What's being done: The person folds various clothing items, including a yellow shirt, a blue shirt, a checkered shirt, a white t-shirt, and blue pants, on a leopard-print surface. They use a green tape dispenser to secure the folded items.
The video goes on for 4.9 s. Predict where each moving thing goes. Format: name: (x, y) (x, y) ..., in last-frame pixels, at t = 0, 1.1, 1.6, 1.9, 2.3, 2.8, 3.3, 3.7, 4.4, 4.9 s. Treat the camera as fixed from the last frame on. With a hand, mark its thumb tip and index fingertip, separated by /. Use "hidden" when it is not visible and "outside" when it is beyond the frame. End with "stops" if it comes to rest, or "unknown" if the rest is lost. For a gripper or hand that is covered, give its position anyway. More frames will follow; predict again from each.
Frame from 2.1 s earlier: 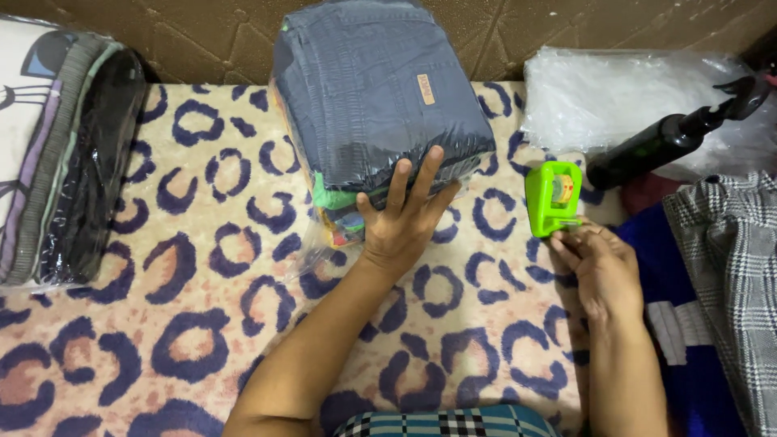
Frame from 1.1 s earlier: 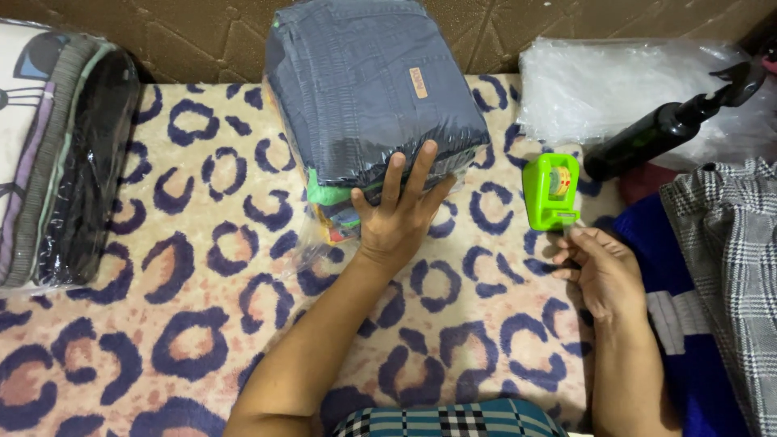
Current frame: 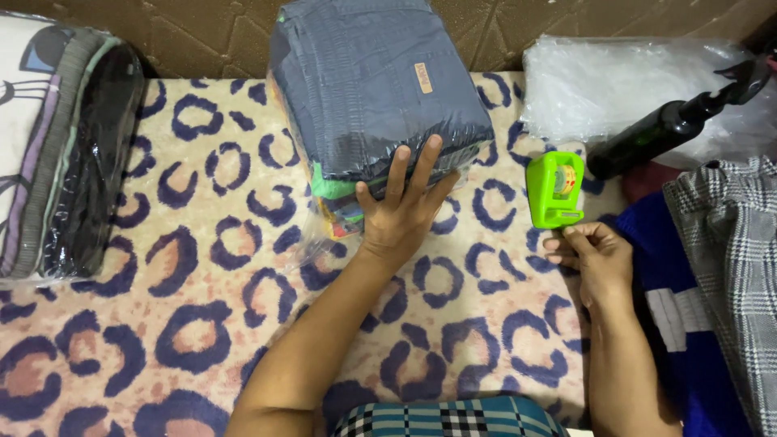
left hand: (454, 173)/(454, 150) (449, 184)/(452, 161) (448, 184)/(454, 163) (447, 184)/(457, 162) (444, 189)/(462, 160) (377, 209)/(291, 127) (372, 262)/(347, 277) (375, 275)/(369, 276) (389, 228)/(384, 232) (383, 227)/(383, 232)
right hand: (571, 230)/(569, 233) (463, 191)/(457, 202) (458, 188)/(455, 203) (458, 192)/(456, 208) (442, 197)/(440, 213) (440, 210)/(432, 203) (414, 219)/(417, 207) (376, 252)/(395, 258) (415, 226)/(403, 230) (404, 263)/(423, 258)

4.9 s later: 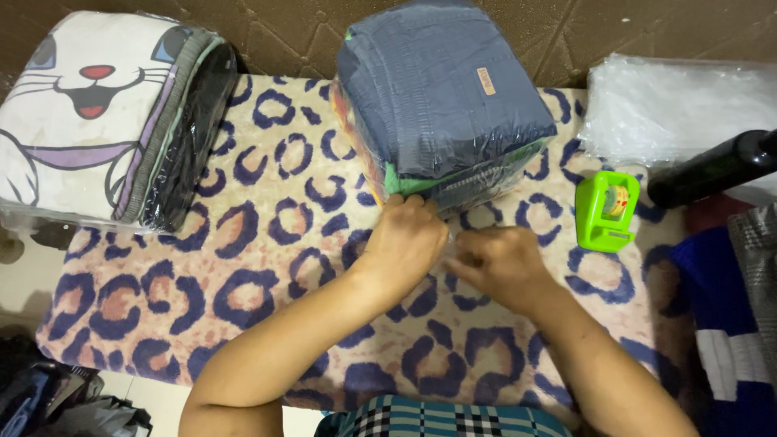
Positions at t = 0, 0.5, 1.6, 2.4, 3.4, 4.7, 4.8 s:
plastic-wrapped clothes stack with blue shorts on top: (443, 107) (446, 107) (445, 107) (449, 104) (427, 116) stops
left hand: (429, 223)/(428, 227) (436, 224)/(431, 226) (433, 211)/(427, 218) (453, 214)/(462, 195) (426, 210)/(433, 199) (410, 208)/(423, 199) (409, 207)/(422, 199)
right hand: (444, 260)/(464, 257) (433, 231)/(454, 245) (425, 240)/(452, 251) (442, 229)/(448, 240) (613, 194)/(617, 186) (636, 246)/(627, 248) (633, 251)/(626, 251)

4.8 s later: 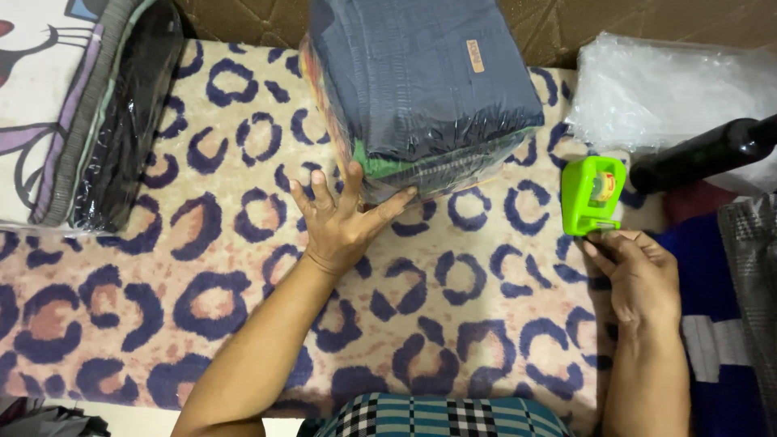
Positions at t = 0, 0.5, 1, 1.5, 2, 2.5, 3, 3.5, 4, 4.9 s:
left hand: (396, 191)/(413, 184) (399, 193)/(414, 186) (397, 191)/(414, 184) (399, 192)/(413, 184) (399, 193)/(413, 182) (400, 204)/(414, 189) (401, 205)/(409, 187) (402, 202)/(412, 186) (398, 211)/(407, 188) (381, 194)/(307, 165)
right hand: (618, 236)/(612, 236) (621, 236)/(607, 238) (616, 241)/(611, 240) (619, 240)/(610, 239) (604, 239)/(600, 242) (484, 257)/(480, 255) (400, 222)/(407, 215) (398, 206)/(408, 210) (403, 204)/(429, 208) (537, 146)/(538, 178)

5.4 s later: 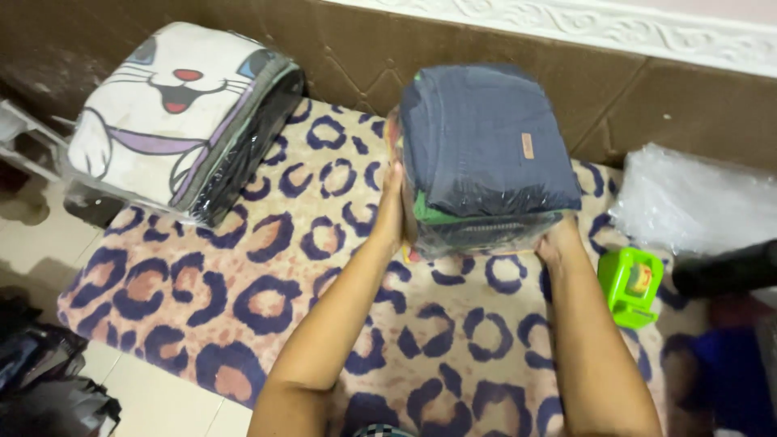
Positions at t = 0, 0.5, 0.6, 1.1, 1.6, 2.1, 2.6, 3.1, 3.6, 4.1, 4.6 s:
plastic-wrapped clothes stack with blue shorts on top: (482, 158) (411, 203) (383, 212) (361, 183) (314, 133) (323, 125) stops
left hand: (396, 157)/(392, 157) (329, 216)/(332, 216) (265, 229)/(278, 222) (327, 234)/(275, 242) (280, 168)/(245, 190) (286, 153)/(249, 177) (180, 210)/(152, 202) (75, 212)/(39, 199) (82, 197)/(63, 186) (87, 184)/(86, 191) (128, 199)/(111, 177)
right hand: (527, 184)/(522, 173) (458, 245)/(455, 236) (447, 256)/(445, 247) (426, 223)/(409, 219) (367, 162)/(351, 178) (366, 163)/(378, 143) (402, 203)/(392, 184) (403, 205)/(392, 194) stops

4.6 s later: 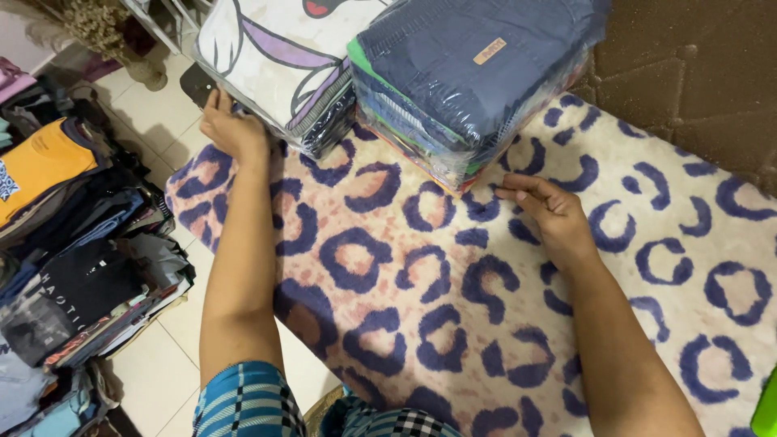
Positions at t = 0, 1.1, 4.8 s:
left hand: (238, 110)/(227, 84) (288, 141)/(194, 81) (759, 406)/(756, 336)

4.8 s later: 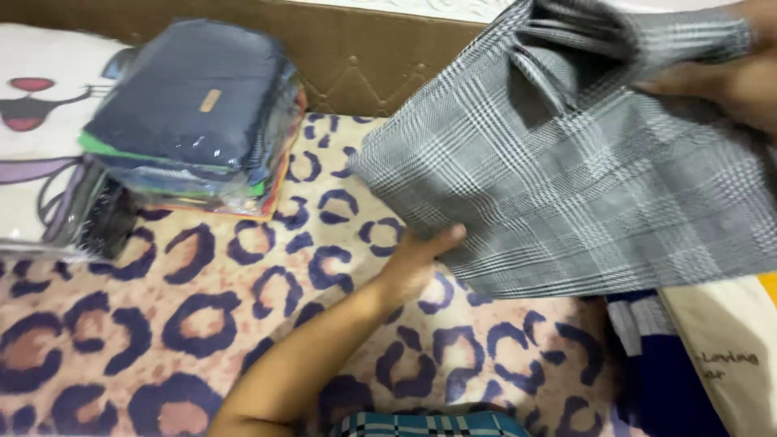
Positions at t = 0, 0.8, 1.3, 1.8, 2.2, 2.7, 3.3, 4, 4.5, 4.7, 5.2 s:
gray checkered garment: (571, 164) (413, 251) (435, 243) (436, 239) (468, 267) (447, 239) (437, 247) (434, 205) stops
black spray bottle: hidden (605, 172) (605, 172) (605, 172) (605, 172) (605, 172) (605, 172) (605, 172) (605, 172) (605, 173) (524, 232)
left hand: (468, 230)/(461, 198) (373, 203)/(375, 192) (399, 153)/(394, 131) (383, 198)/(391, 182) (464, 368)/(467, 375) (380, 214)/(387, 208) (372, 280)/(368, 272) (386, 168)/(350, 146) (375, 256)/(356, 254) (371, 256)/(353, 271) (374, 254)/(362, 253)

